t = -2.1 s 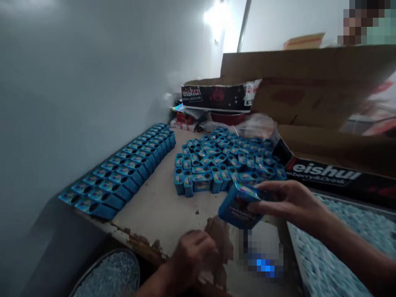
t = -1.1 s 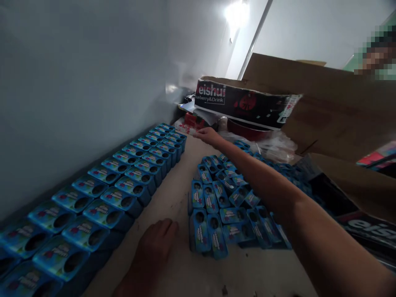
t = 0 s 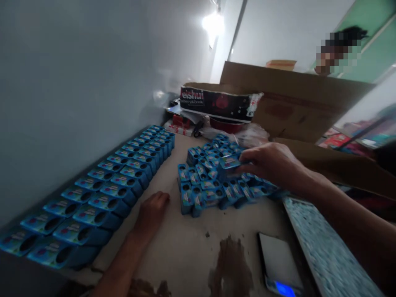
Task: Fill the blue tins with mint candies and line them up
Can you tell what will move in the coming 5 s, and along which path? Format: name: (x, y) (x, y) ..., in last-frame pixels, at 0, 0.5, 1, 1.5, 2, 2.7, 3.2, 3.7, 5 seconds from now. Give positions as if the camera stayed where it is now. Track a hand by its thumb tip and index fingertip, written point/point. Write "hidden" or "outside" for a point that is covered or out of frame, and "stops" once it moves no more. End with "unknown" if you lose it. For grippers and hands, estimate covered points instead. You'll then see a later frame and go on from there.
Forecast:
blue mint tin: (230, 167) (288, 254) (292, 256) (297, 257) (297, 257) (395, 278) (329, 238) hidden (304, 257)
left hand: (164, 198)/(166, 200) (175, 203)/(170, 205) (363, 260)/(371, 255) (264, 258)/(259, 249) (284, 264)/(269, 236) (382, 268)/(388, 270) (321, 240)/(315, 225) unknown
right hand: (234, 168)/(240, 166) (299, 260)/(301, 257) outside/(362, 258) (340, 288)/(329, 275) (362, 282)/(352, 275) (345, 241)/(340, 238) (338, 243)/(340, 240) (337, 243)/(338, 243) (334, 246)/(335, 246)

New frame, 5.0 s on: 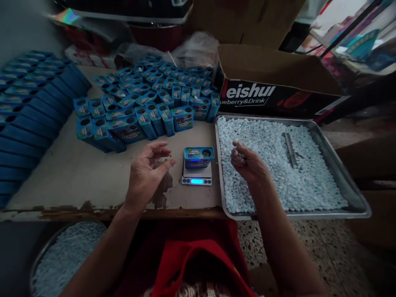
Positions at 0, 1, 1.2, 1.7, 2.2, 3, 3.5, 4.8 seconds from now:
blue mint tin: (199, 158) (210, 156) (236, 147) (215, 141) (201, 157) (203, 161) (201, 158) (197, 154)
left hand: (176, 160)/(167, 145) (203, 154)/(209, 149) (227, 144)/(239, 144) (212, 147)/(206, 135) (198, 165)/(186, 143) (186, 161)/(180, 141) (194, 164)/(192, 140) (202, 161)/(194, 149)
right hand: (235, 144)/(236, 144) (237, 146)/(238, 139) (246, 134)/(237, 138) (241, 145)/(238, 139) (238, 143)/(240, 143) (231, 148)/(233, 146) (226, 144)/(224, 141) (210, 152)/(204, 146)

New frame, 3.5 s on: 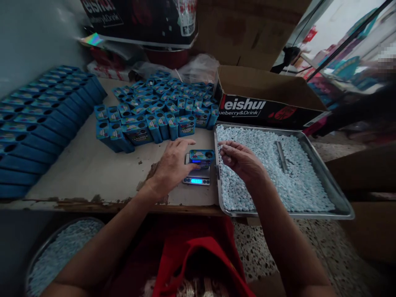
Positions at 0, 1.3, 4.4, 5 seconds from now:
left hand: (195, 164)/(194, 143) (202, 161)/(196, 151) (143, 151)/(146, 148) (161, 166)/(165, 160)
right hand: (222, 146)/(221, 144) (209, 152)/(204, 147) (243, 162)/(243, 165) (230, 158)/(230, 159)

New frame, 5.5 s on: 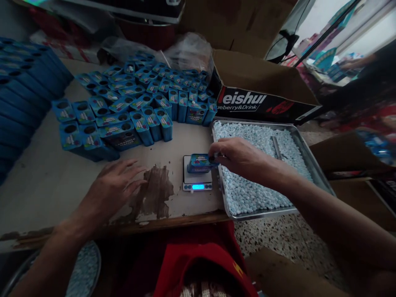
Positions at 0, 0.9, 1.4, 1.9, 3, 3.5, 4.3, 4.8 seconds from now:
blue mint tin: (202, 163) (203, 164) (203, 164) (204, 164) (205, 163) outside outside outside
blue mint tin: (73, 139) (73, 139) (73, 139) (73, 139) (73, 139) (73, 139) (62, 166) (203, 165)
left hand: (142, 177)/(145, 168) (178, 213)/(187, 216) (179, 210)/(181, 216) (170, 205)/(176, 208) (201, 174)/(205, 161) outside (82, 165)/(51, 143) (204, 172)/(203, 155)
right hand: (217, 158)/(211, 161) (243, 166)/(240, 161) (218, 201)/(216, 200) (214, 157)/(211, 152) unknown

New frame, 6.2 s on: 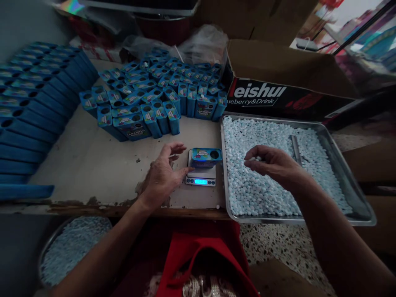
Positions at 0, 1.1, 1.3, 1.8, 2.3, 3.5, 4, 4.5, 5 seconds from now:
blue mint tin: (206, 158) (59, 153) (17, 171) (37, 183) (40, 176) stops
blue mint tin: (109, 122) (109, 122) (109, 122) (108, 128) (163, 154) (202, 158) (202, 158) (202, 158) (206, 155)
left hand: (194, 166)/(183, 146) (70, 154)/(67, 139) (17, 166)/(31, 153) (29, 177)/(37, 172) (162, 168)/(140, 141) (180, 162)/(174, 140) (191, 165)/(181, 140) (191, 166)/(182, 146) (203, 160)/(204, 152)
right hand: (245, 164)/(247, 163) (180, 115)/(185, 126) (123, 110)/(132, 115) (99, 121)/(112, 121) (157, 144)/(169, 152) (229, 146)/(227, 147) (217, 143)/(221, 148) (210, 144)/(216, 150) (236, 153)/(236, 147)

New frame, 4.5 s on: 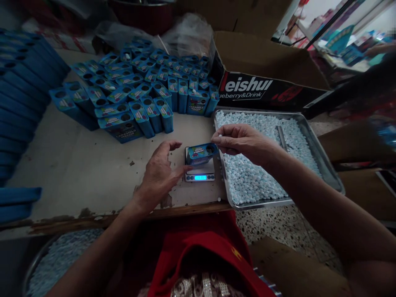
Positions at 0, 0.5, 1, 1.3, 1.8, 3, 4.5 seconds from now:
blue mint tin: (201, 154) (205, 151) (260, 138) (259, 137) (203, 151) (204, 156) (203, 154)
left hand: (192, 164)/(180, 144) (203, 157)/(202, 148) (258, 131)/(262, 136) (251, 130)/(257, 131) (204, 158)/(193, 147) (167, 172)/(162, 167) (194, 154)/(188, 142)
right hand: (211, 140)/(216, 145) (234, 147)/(233, 141) (251, 132)/(248, 132) (252, 135)/(254, 133) (257, 134)/(256, 131) (220, 198)/(221, 203) (237, 163)/(237, 163)

